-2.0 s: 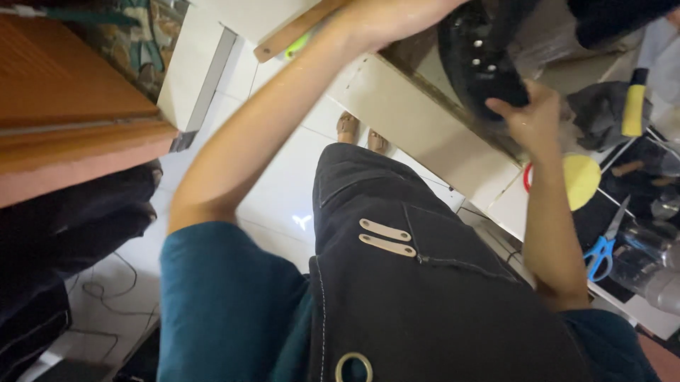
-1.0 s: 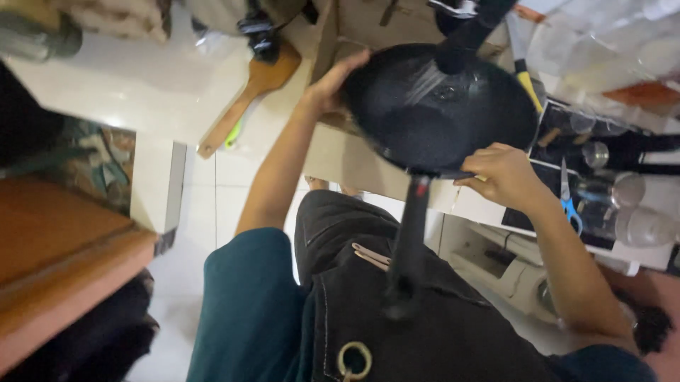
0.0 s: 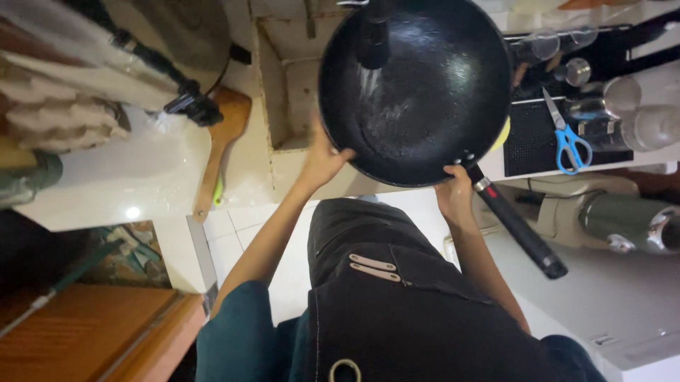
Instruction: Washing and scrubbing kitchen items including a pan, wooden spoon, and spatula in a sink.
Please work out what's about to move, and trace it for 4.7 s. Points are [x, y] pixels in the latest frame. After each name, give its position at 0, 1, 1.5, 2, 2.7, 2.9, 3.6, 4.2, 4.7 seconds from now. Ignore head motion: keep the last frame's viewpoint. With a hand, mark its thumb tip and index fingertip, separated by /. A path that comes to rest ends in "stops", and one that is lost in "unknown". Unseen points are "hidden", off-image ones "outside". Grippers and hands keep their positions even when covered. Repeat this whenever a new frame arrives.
black wok with long handle: [414, 90] [376, 93] [439, 76] [445, 91] [524, 113] [530, 151] [407, 132] [405, 98] [454, 72]
left hand: [354, 150]/[315, 105] [427, 152]/[434, 119] [348, 77]/[369, 88] [410, 94]/[432, 103] [394, 76]/[441, 104] [421, 78]/[454, 104] [335, 87]/[356, 86] [328, 30]/[335, 37] [349, 67]/[373, 78]
right hand: [448, 165]/[440, 149] [430, 153]/[433, 154] [481, 120]/[542, 57] [456, 72]/[489, 8] [672, 185]/outside outside [497, 172]/[520, 161] [480, 159]/[459, 142] [505, 149]/[477, 122]

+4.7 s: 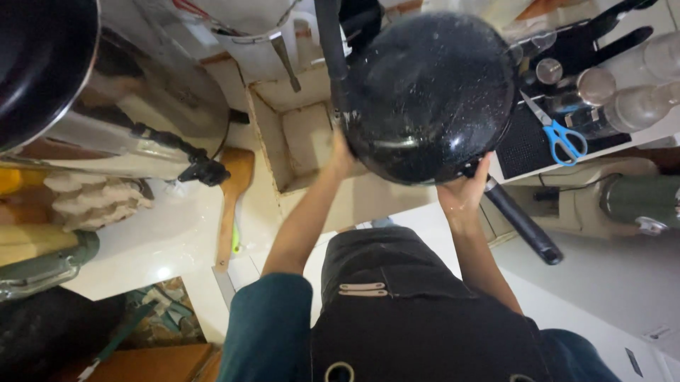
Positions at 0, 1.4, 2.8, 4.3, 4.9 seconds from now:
black wok with long handle: [428, 99] [442, 79] [300, 153] [315, 143] [319, 167]
left hand: [337, 113]/[361, 117] [341, 74]/[356, 76] [299, 199]/[295, 215] [308, 203]/[302, 214] [319, 224]/[316, 229]
right hand: [488, 156]/[457, 137] [515, 128]/[482, 105] [309, 119]/[316, 90] [352, 145]/[333, 128] [284, 140]/[277, 140]

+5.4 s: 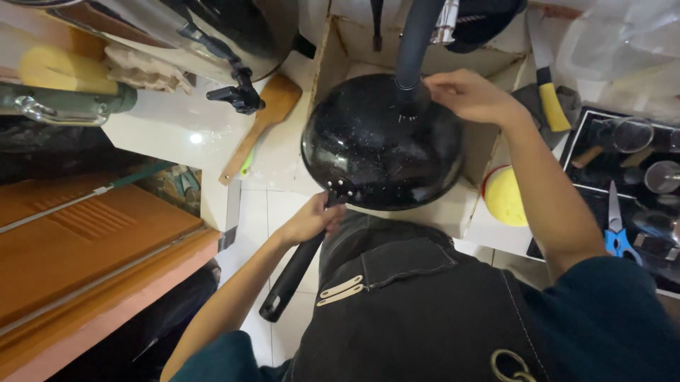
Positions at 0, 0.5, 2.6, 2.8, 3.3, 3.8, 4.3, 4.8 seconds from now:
black wok with long handle: [382, 142] [463, 155] [649, 164] [663, 147] [610, 38] [550, 40] [633, 45] outside
left hand: [344, 210]/[340, 210] [359, 203]/[364, 194] [476, 128]/[487, 80] [498, 133]/[514, 111] [479, 132]/[481, 106] [477, 126]/[474, 115] [482, 135]/[478, 126] [439, 150]/[440, 133]
right hand: [428, 92]/[426, 91] [576, 127]/[555, 124] unknown

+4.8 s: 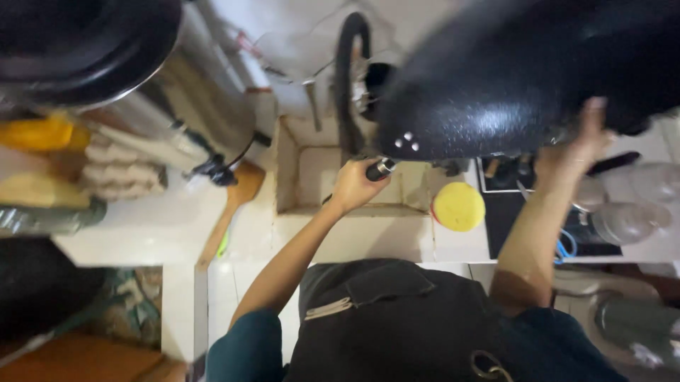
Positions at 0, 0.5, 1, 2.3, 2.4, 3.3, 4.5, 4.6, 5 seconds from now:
black wok with long handle: [521, 90] [494, 183] [437, 231] outside outside [554, 158] hidden hidden hidden
left hand: [389, 176]/[385, 165] [321, 213]/[315, 203] [272, 257]/[268, 249] [538, 358]/[558, 340] [542, 291]/[560, 287] [461, 172]/[466, 179] [334, 255]/[331, 243] [305, 246]/[301, 236] [212, 223]/[205, 212]
right hand: [593, 102]/[603, 89] [640, 135]/[587, 105] unknown

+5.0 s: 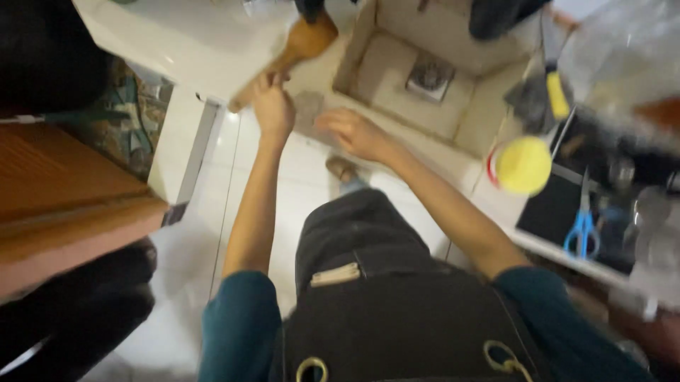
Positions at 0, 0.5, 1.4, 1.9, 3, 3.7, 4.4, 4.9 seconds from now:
small clear cup: [258, 6] [263, 7] [469, 88] [479, 96] [476, 112] [465, 110] [477, 103] [470, 113]
left hand: [285, 97]/[285, 80] [281, 42]/[278, 22] [459, 112]/[463, 100] [462, 126]/[466, 118] [469, 119]/[474, 101] [449, 117]/[457, 98] [465, 116]/[480, 93] [459, 112]/[473, 86]
right hand: [341, 134]/[325, 126] [498, 38]/[541, 32] [455, 107]/[464, 96] [461, 118]/[470, 104] [471, 100]/[458, 98] [461, 92]/[453, 94] [473, 96]/[464, 88] [461, 97]/[452, 94]

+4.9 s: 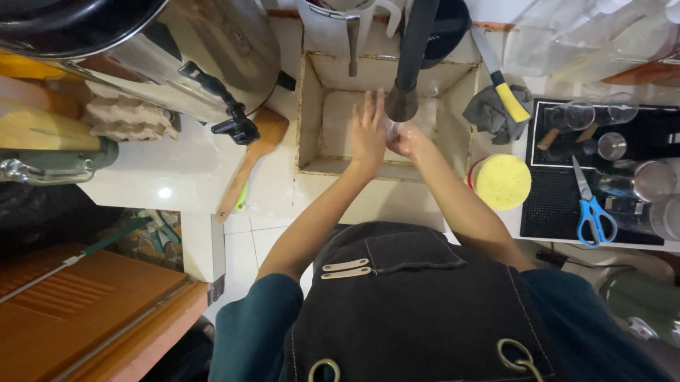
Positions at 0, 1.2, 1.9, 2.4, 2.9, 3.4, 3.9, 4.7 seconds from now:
wooden spatula: [252, 159] [252, 159] [252, 159] [252, 159] [252, 159] [252, 159] [252, 159] [307, 154]
small clear cup: [393, 131] [405, 114] [409, 108] [523, 117] [677, 123] hidden hidden hidden
left hand: [383, 133]/[384, 105] [379, 116]/[389, 119] [361, 117]/[365, 116] [426, 118]/[443, 118] [474, 107]/[475, 109] [505, 103]/[506, 97] [404, 120]/[406, 119] [306, 168]/[294, 162]
right hand: [389, 108]/[380, 109] [399, 122]/[406, 103] [407, 115]/[417, 102] [502, 125]/[545, 103] [649, 123]/outside outside [495, 130]/[498, 117] [379, 113]/[374, 105]

